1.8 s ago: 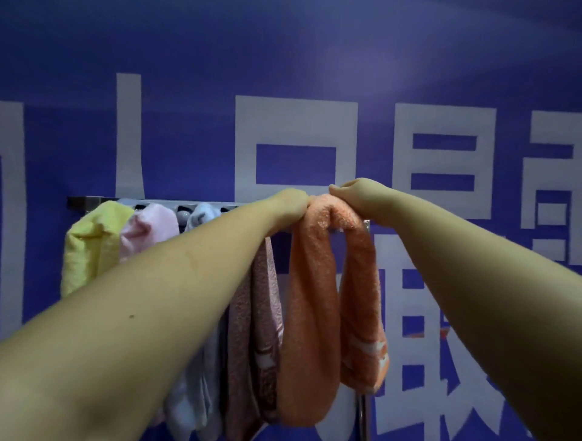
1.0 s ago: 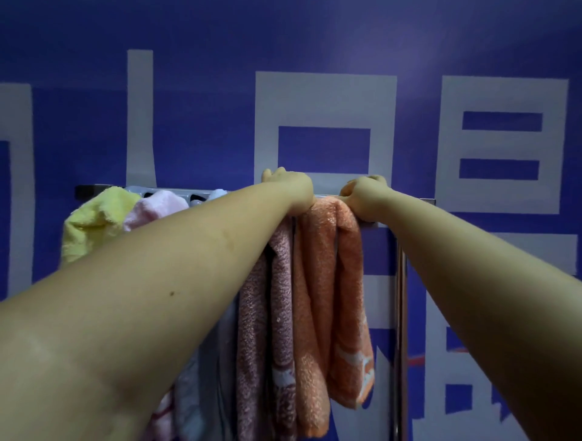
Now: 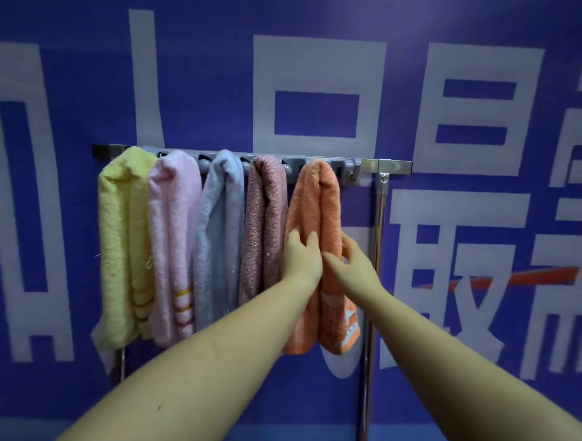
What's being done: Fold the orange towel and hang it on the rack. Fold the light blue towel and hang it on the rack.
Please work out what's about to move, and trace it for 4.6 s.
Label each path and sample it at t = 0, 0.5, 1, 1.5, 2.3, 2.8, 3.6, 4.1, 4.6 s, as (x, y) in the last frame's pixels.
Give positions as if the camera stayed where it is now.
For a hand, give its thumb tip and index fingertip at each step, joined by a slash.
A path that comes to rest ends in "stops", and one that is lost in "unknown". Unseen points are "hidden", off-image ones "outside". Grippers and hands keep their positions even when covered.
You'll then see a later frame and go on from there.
orange towel: (320, 250) (338, 243) (334, 251) (320, 259) (304, 315) stops
left hand: (312, 233)/(307, 229) (334, 244)/(335, 246) (324, 320)/(322, 304) (307, 377)/(312, 324) outside outside outside outside outside
right hand: (323, 253)/(326, 231) (369, 274)/(366, 269) (360, 298)/(353, 270) (327, 361)/(332, 324) outside outside outside outside outside

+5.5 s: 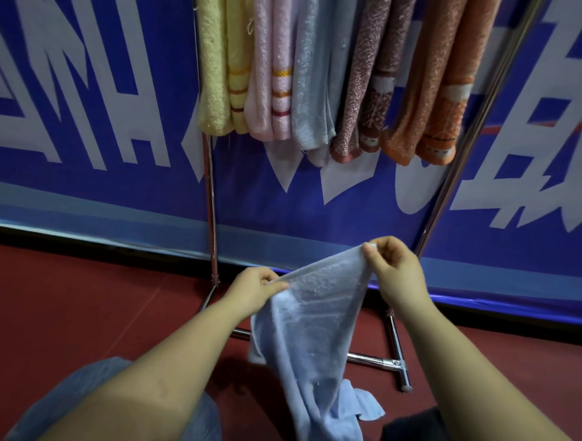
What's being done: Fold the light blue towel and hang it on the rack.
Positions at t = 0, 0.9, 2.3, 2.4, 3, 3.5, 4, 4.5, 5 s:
light blue towel: (311, 350) (297, 371) (307, 369) (302, 370) (299, 367) (302, 344) (315, 211) (295, 166) (298, 344)
left hand: (290, 285)/(283, 288) (313, 279)/(307, 278) (301, 267)/(304, 268) (305, 268)/(309, 265) (301, 265)/(308, 262) (284, 238)/(294, 241) outside/(250, 2) outside (253, 217)/(257, 233)
right hand: (365, 244)/(365, 251) (322, 273)/(322, 278) (324, 267)/(332, 272) (316, 268)/(319, 272) (311, 276)/(298, 263) (313, 303)/(326, 301) (421, 22)/(416, 42) outside (350, 226)/(355, 241)

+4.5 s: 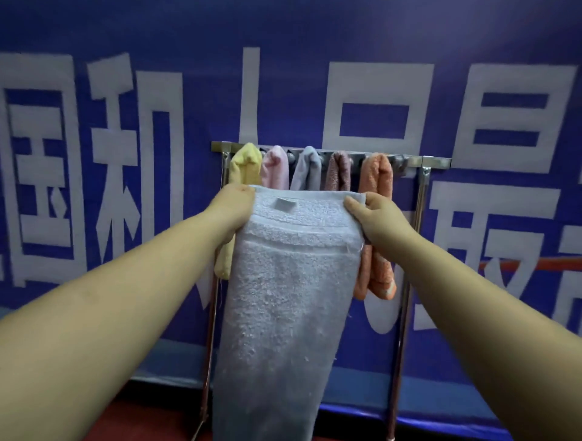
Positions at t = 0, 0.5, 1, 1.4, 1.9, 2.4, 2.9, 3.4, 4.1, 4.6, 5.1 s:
light blue towel: (282, 327) outside outside outside outside outside (299, 344) (293, 342) (305, 363) (290, 396) outside
left hand: (252, 186)/(263, 199) (254, 346)/(256, 360) (253, 373)/(257, 379) (273, 377)/(276, 378) (277, 384)/(279, 378) (279, 345)/(285, 345) (294, 212)/(297, 225) (288, 214)/(295, 224) (308, 278)/(313, 283) (289, 343)/(297, 349) (291, 391)/(298, 397)
right hand: (344, 195)/(340, 201) (325, 352)/(330, 364) (314, 375)/(320, 382) (290, 379)/(292, 386) (288, 400)/(276, 383) (293, 364)/(291, 359) (320, 213)/(312, 217) (307, 218)/(302, 223) (312, 247)/(313, 250) (331, 312)/(332, 311) (309, 387)/(307, 383)

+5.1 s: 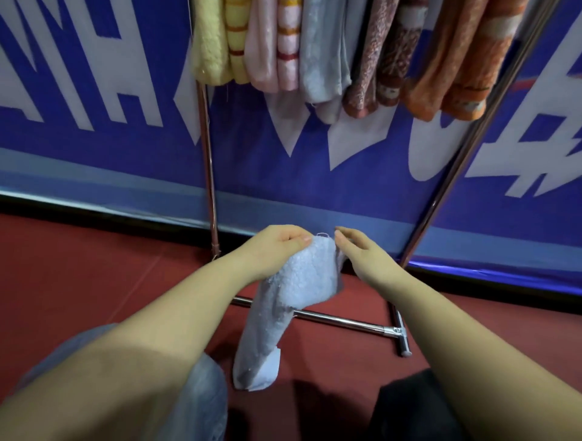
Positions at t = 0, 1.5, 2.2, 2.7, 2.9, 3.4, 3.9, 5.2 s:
light blue towel: (286, 291) (306, 275) (290, 289) (313, 290) (324, 283) (411, 208) outside outside
left hand: (310, 236)/(320, 242) (295, 241)/(284, 261) (310, 243)/(307, 264) (307, 241)/(311, 261) (321, 230)/(332, 246) (474, 8)/(494, 76) outside outside
right hand: (334, 232)/(329, 227) (340, 236)/(352, 261) (306, 236)/(310, 270) (317, 265)/(304, 276) (338, 236)/(320, 253) (494, 18)/(458, 68) unknown

